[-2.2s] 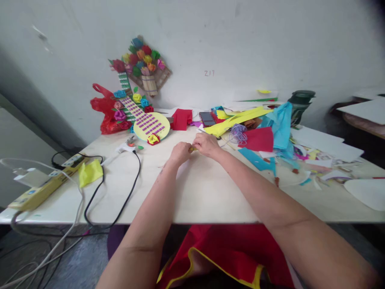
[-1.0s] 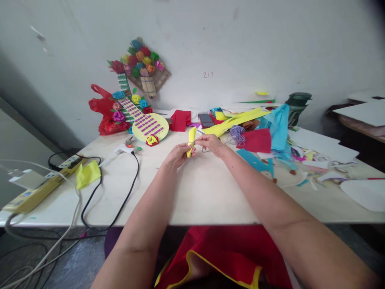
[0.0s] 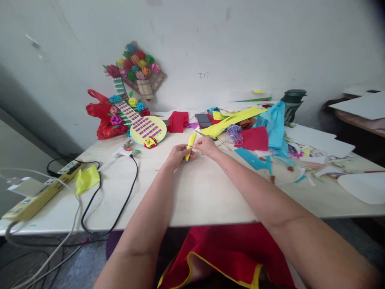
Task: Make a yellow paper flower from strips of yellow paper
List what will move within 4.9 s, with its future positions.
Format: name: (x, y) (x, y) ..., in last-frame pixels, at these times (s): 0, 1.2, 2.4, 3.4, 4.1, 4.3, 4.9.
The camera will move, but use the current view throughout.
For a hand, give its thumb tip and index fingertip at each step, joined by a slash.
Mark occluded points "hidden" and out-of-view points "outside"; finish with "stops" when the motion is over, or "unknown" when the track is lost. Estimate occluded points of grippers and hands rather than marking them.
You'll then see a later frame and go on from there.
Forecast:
right hand: (194, 146)/(193, 148) (191, 147)/(190, 148) (189, 144)/(189, 148) (193, 138)/(197, 141) (193, 137)/(197, 141) (194, 135)/(197, 141) (188, 145)/(192, 145)

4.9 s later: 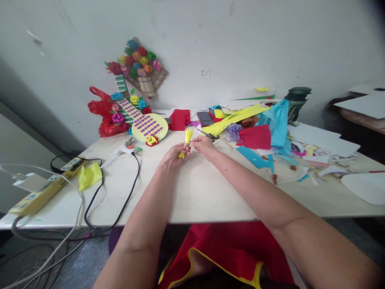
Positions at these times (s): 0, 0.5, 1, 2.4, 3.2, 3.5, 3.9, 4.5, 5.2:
pleated yellow paper: (186, 143) (188, 144) (189, 144) (189, 144) (189, 146) (187, 145) (186, 145) (194, 149) (201, 147)
left hand: (188, 147)/(189, 145) (190, 148)/(191, 147) (191, 147)/(193, 147) (191, 147)/(192, 148) (192, 149)/(192, 150) (190, 148)/(188, 149) (188, 148)/(187, 147) (189, 153)/(192, 152) (198, 153)/(199, 152)
right hand: (190, 143)/(194, 143) (191, 147)/(192, 144) (193, 147)/(191, 149) (191, 146)/(191, 148) (192, 148)/(193, 152) (193, 145)/(192, 147) (193, 142)/(191, 144) (191, 138)/(187, 140) unknown

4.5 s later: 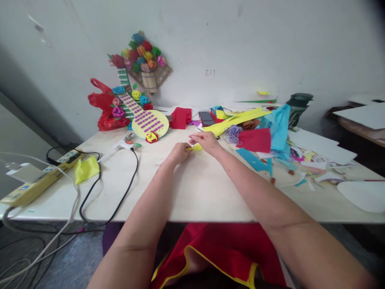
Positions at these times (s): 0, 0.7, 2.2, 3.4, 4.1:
pleated yellow paper: (194, 148) (201, 146) (186, 141) (189, 144) (189, 146)
left hand: (189, 152)/(192, 151) (199, 152)/(199, 151) (188, 144)/(188, 141) (192, 145)/(191, 145) (194, 147)/(193, 147)

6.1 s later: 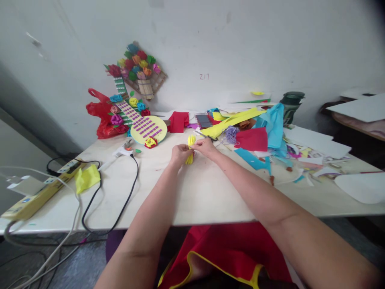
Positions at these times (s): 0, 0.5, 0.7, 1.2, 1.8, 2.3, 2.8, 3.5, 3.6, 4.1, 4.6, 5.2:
pleated yellow paper: (191, 149) (191, 150) (190, 149) (189, 149) (188, 149) (190, 157) (191, 159) (191, 154) stops
right hand: (191, 147)/(194, 150) (191, 147)/(195, 152) (194, 142)/(197, 148) (196, 151)/(196, 152) (196, 150)/(198, 152) (193, 142)/(196, 148) (191, 145)/(194, 150) (203, 133)/(203, 132) (203, 133)/(203, 131) (195, 153)/(192, 154) (195, 148)/(189, 143) (190, 151)/(189, 144)

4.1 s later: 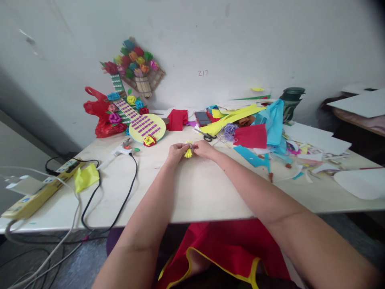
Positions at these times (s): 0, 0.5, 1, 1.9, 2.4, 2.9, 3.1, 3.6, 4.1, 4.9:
pleated yellow paper: (189, 151) (188, 152) (190, 154) (188, 158) (187, 159) (187, 158) (188, 158) (189, 159) (191, 159) (210, 148)
left hand: (190, 145)/(189, 149) (191, 145)/(189, 150) (189, 143)/(188, 147) (185, 138)/(188, 142) (186, 139)/(188, 142) (185, 137)/(188, 137) (184, 137)/(188, 137) (186, 137)/(190, 138) (191, 138)/(193, 136) (194, 149)/(198, 145)
right hand: (194, 151)/(191, 152) (194, 146)/(188, 141) (189, 149)/(187, 142) (188, 148)/(188, 149) (188, 150)/(187, 152) (189, 147)/(188, 149) (189, 147)/(189, 149) (190, 150)/(187, 152) (191, 149)/(192, 154) (204, 142)/(207, 144)

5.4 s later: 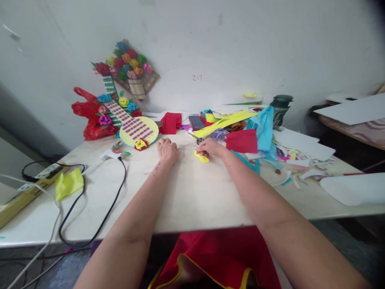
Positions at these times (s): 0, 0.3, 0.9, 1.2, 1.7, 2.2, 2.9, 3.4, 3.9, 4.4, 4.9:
pleated yellow paper: (201, 157) (206, 152) (217, 141) (218, 141) (198, 153) (197, 158) (196, 160) stops
purple string bundle: (219, 136) (220, 135) (219, 135) (218, 135) (212, 135) stops
left hand: (177, 150)/(179, 150) (177, 151)/(179, 147) (214, 150)/(217, 145) (198, 143)/(197, 150) (190, 155)/(192, 147) (191, 148)/(194, 144) (193, 153)/(192, 147) (193, 153)/(192, 150) (191, 155)/(192, 147) (191, 156)/(193, 149) (196, 153)/(195, 154)
right hand: (197, 150)/(199, 153) (201, 146)/(203, 149) (217, 132)/(218, 138) (215, 132)/(219, 137) (198, 146)/(199, 150) (196, 150)/(202, 154) (196, 151)/(202, 155) (194, 152)/(200, 156) (194, 151)/(200, 156) (194, 150)/(198, 155) (193, 148)/(194, 152)

